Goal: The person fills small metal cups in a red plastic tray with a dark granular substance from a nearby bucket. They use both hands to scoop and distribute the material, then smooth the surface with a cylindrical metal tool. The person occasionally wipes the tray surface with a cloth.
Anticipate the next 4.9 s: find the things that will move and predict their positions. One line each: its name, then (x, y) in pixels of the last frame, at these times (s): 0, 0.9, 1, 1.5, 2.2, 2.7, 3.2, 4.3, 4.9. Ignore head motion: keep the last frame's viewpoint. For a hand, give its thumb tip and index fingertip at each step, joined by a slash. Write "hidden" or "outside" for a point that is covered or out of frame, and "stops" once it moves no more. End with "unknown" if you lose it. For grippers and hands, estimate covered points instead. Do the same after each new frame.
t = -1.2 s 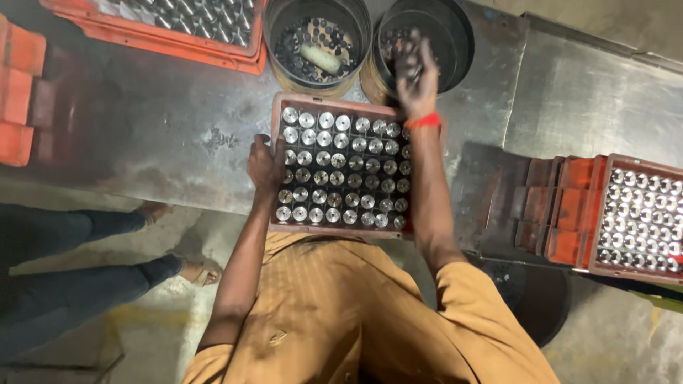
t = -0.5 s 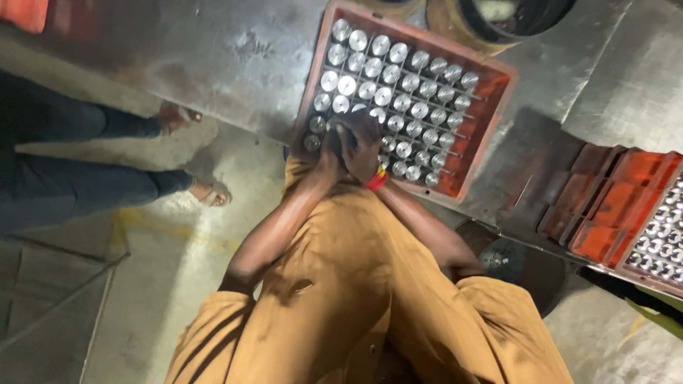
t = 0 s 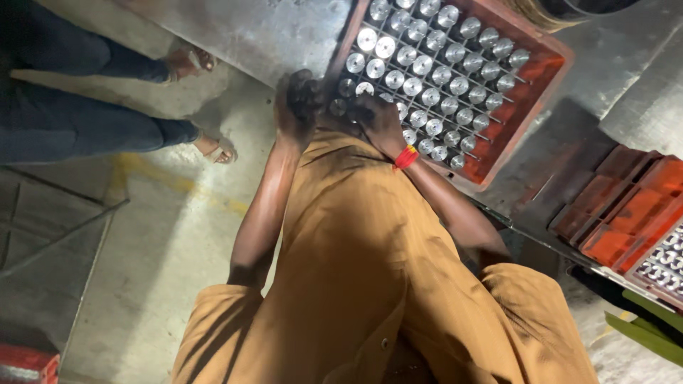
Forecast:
handful of small dark rings: (304, 96) (323, 108) (319, 109) (330, 101) (333, 103) (335, 95) (343, 73) (339, 81) (337, 76)
left hand: (290, 74)/(307, 78) (324, 86)/(334, 92) (311, 88)/(324, 91) (348, 96)/(351, 91) (332, 78)/(337, 84) (328, 70)/(337, 79) (357, 61)/(358, 65) (339, 49)/(342, 55) (345, 73)/(339, 65)
right hand: (359, 117)/(356, 99) (362, 98)/(364, 83) (360, 98)/(363, 88) (358, 94)/(354, 87) (364, 64)/(364, 54) (371, 48)/(373, 44) (363, 79)/(362, 69) (385, 29)/(388, 26) (378, 48)/(379, 49)

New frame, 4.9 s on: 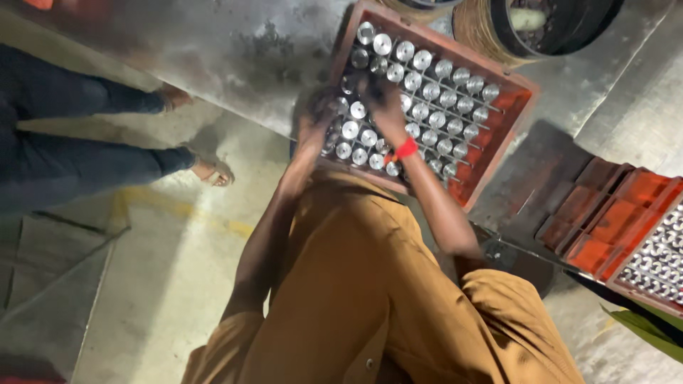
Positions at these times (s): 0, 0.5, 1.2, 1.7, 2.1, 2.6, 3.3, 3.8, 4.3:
handful of small dark rings: (326, 109) (311, 145) (325, 140) (323, 136) (338, 126) (326, 117) (327, 126) (327, 116) (338, 96)
left hand: (333, 106)/(327, 97) (306, 125)/(318, 128) (341, 132)/(345, 124) (327, 119)/(335, 120) (346, 121)/(350, 122) (330, 103)/(334, 107) (328, 101)/(337, 109) (331, 95)/(338, 96) (332, 90)/(345, 76)
right hand: (362, 83)/(363, 83) (348, 155)/(350, 150) (341, 153)/(345, 144) (353, 129)/(359, 126) (358, 126)/(360, 115) (361, 108)/(367, 102) (380, 106)/(385, 101) (369, 90)/(376, 84) (386, 76)/(391, 69)

